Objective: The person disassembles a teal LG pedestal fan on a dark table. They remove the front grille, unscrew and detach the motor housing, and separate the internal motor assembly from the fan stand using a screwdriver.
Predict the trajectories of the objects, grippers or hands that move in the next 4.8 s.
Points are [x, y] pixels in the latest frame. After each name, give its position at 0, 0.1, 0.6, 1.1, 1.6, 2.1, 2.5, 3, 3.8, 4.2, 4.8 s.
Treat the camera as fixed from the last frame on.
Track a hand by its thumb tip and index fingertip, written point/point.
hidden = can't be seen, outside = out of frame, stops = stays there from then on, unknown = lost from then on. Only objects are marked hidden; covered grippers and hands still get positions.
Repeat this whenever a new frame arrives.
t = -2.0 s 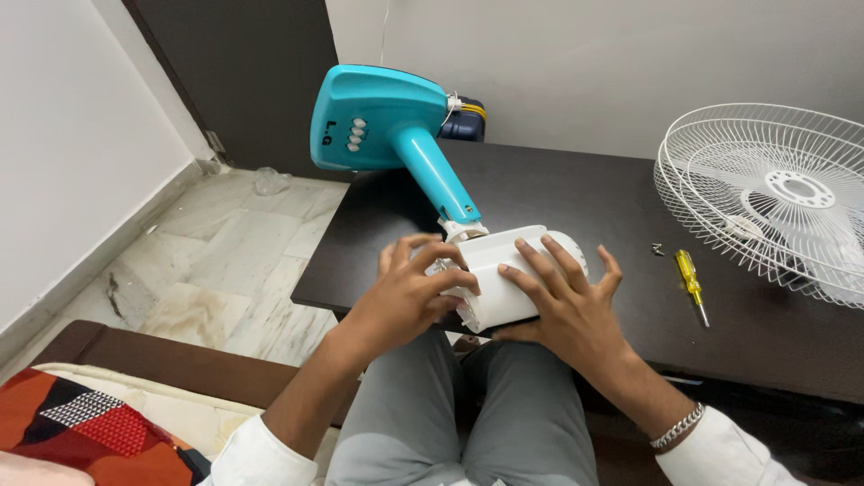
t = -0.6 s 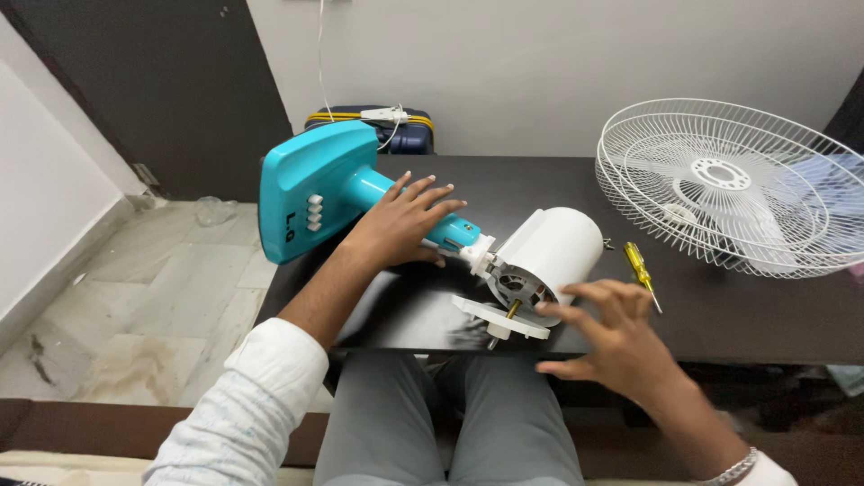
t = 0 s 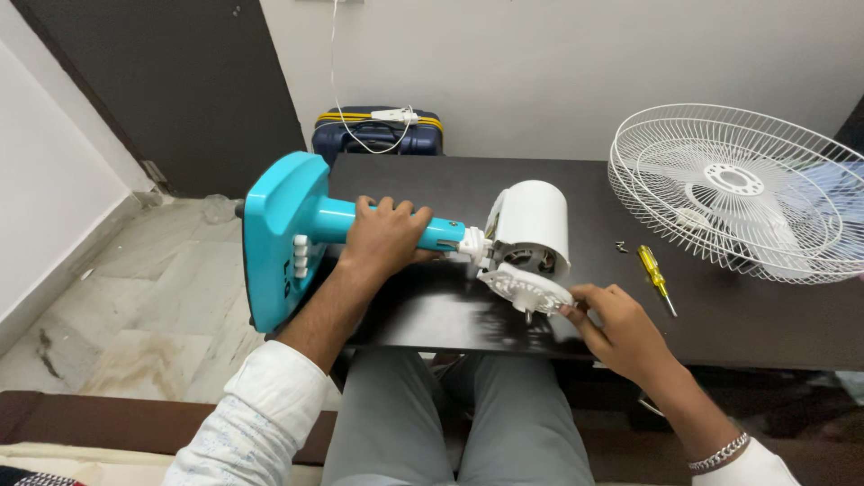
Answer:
teal fan stand with motor: [335, 227] [335, 227] [335, 227] [332, 228] [321, 229] [312, 228] [313, 226] [315, 226] [308, 230] [308, 234] [319, 231]
white round perforated motor cover plate: [527, 289] [529, 285] [535, 310] [555, 285] [603, 282] [627, 302] [670, 257] [744, 218] [690, 182] [687, 180] [708, 181]
left hand: [436, 254]/[416, 224] [437, 254]/[412, 225] [436, 253]/[414, 222] [444, 267]/[436, 217] [488, 290]/[494, 183] [503, 273]/[519, 190] [509, 257]/[519, 189] [512, 256]/[520, 189] [508, 261]/[515, 194] [511, 261]/[520, 194] [481, 281]/[467, 201]
right hand: [565, 313]/[570, 298] [566, 301]/[568, 292] [575, 302]/[563, 308] [608, 287]/[587, 293] [661, 276]/[631, 278] [689, 288]/[662, 284] [725, 277]/[714, 271] [774, 283]/[775, 267] [709, 213]/[707, 207] [691, 202]/[703, 191] [533, 236]/[538, 204]

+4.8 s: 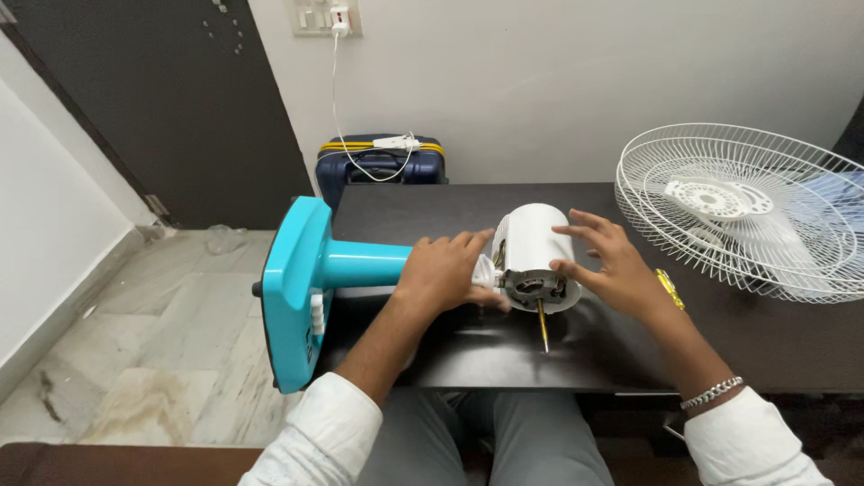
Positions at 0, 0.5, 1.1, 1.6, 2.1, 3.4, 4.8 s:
teal fan stand with motor: [337, 270] [337, 267] [384, 216] [399, 202] [397, 206] [366, 175] [370, 164]
white cylindrical motor housing: [537, 254] [541, 256] [555, 285] [535, 306] [539, 309] [470, 262] [487, 235]
small white oscillation knob: hidden hidden hidden hidden [561, 342] [526, 286] [532, 255]
left hand: [503, 315]/[484, 233] [458, 285]/[468, 251] [471, 275]/[494, 254] [458, 273]/[478, 245] [529, 324]/[538, 257] [393, 194]/[425, 206] [397, 172]/[428, 185]
right hand: [555, 268]/[556, 234] [561, 244]/[582, 224] [603, 298]/[614, 268] [570, 343]/[604, 304] [557, 351]/[575, 342] [516, 292]/[535, 284] [529, 263]/[543, 252]

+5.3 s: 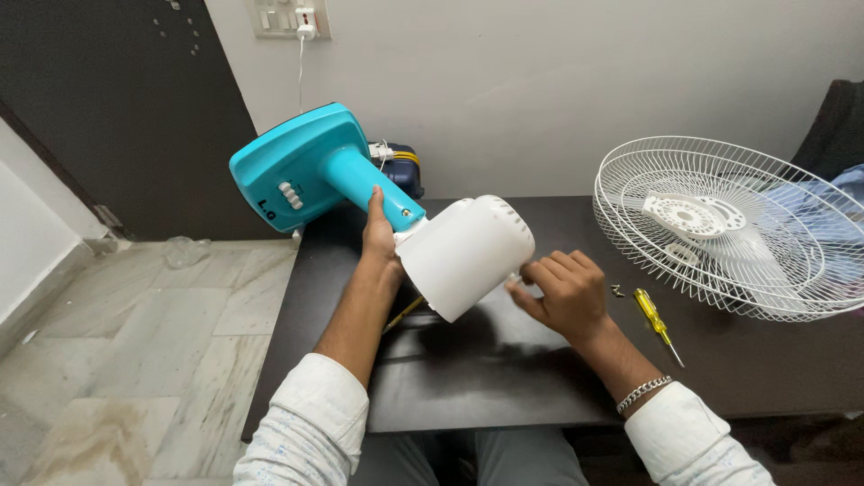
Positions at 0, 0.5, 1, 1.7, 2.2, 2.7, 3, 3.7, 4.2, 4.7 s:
teal fan stand with motor: [340, 174] [337, 176] [332, 185] [328, 185] [332, 184] [330, 186] stops
small white oscillation knob: [516, 278] [514, 284] [511, 291] [509, 288] [505, 296] stops
left hand: [372, 189]/[403, 200] [369, 192]/[402, 205] [365, 200]/[399, 211] stops
right hand: [507, 280]/[531, 281] [500, 290]/[527, 291] [507, 293]/[523, 288] [503, 294]/[521, 286] [502, 299]/[523, 294] [498, 301]/[517, 296] [494, 309]/[529, 293] [498, 301]/[515, 290] [501, 301]/[511, 291] [495, 303]/[518, 288]

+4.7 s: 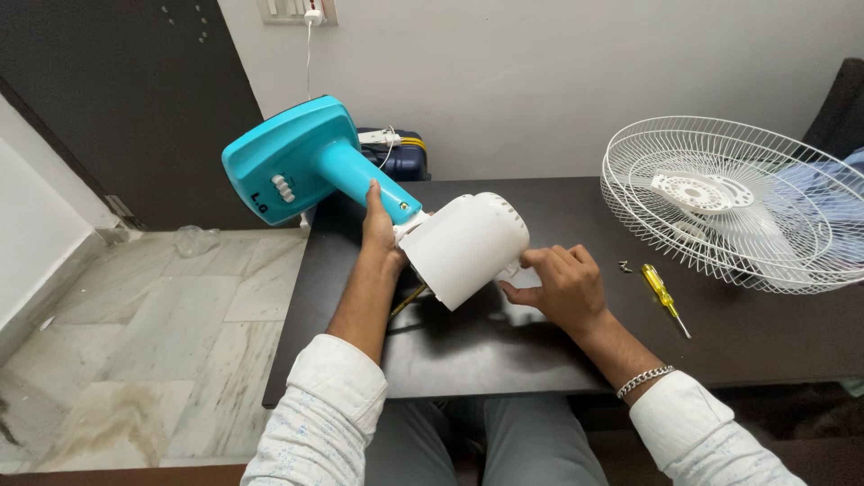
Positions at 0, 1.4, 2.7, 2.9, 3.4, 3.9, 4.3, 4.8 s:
small white oscillation knob: [510, 271] [513, 272] [508, 272] [509, 271] [509, 292] [569, 292] [613, 293] [622, 269]
right hand: [502, 279]/[525, 263] [503, 277]/[529, 279] [501, 279]/[525, 264] [502, 274]/[521, 269] [503, 283]/[517, 279] [525, 305]/[543, 291] [630, 305]/[619, 286] [634, 275]/[637, 270]

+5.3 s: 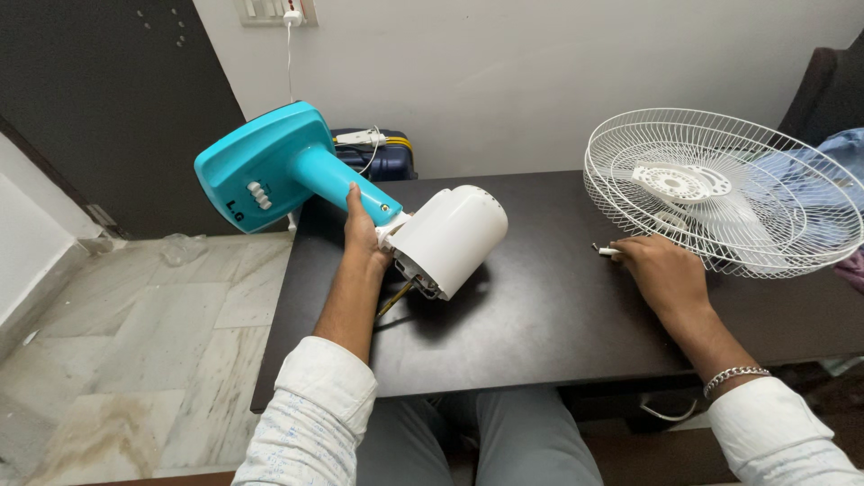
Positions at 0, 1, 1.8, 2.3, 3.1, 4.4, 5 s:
yellow screwdriver: [631, 277] [631, 277] [631, 277] [631, 277] [631, 277] [654, 284] [645, 285]
right hand: [617, 258]/[617, 246] [605, 251]/[599, 242] [629, 300]/[614, 288] [621, 288]/[615, 276] [624, 245]/[611, 230] [647, 292]/[656, 273] [647, 302]/[651, 285]

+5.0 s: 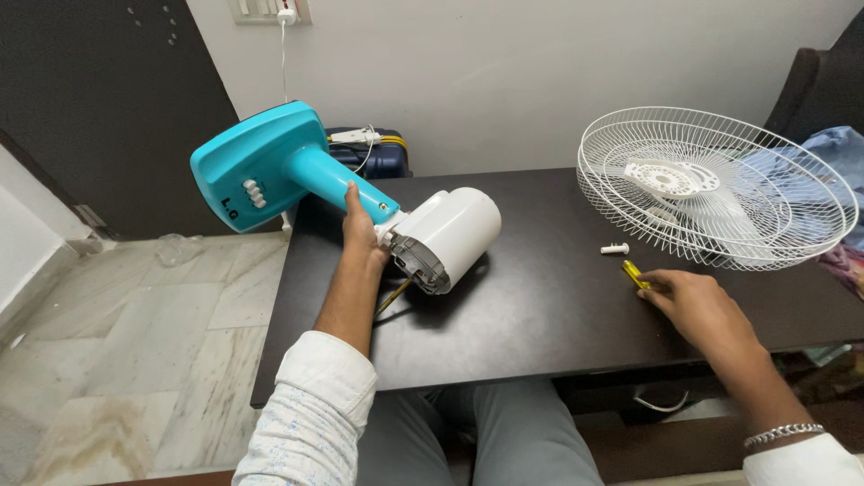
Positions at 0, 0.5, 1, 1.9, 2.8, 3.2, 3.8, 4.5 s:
teal fan stand with motor: [305, 170] [305, 174] [301, 179] [315, 151] [294, 182] [290, 188] [291, 186] [306, 183]
white cylindrical motor housing: [448, 235] [451, 237] [460, 229] [503, 176] [801, 129] [818, 176] [807, 183] [813, 183]
left hand: [349, 183]/[375, 197] [351, 184]/[379, 197] [354, 186]/[377, 193] [362, 178]/[394, 184] [347, 191]/[362, 196] [343, 192]/[359, 198] [343, 191]/[366, 197] [364, 191]/[369, 193]
right hand: [640, 296]/[644, 279] [611, 277]/[623, 268] [484, 300]/[506, 221] [521, 174]/[557, 157] [757, 167]/outside [789, 195]/outside [805, 190]/outside [490, 288]/[511, 221]

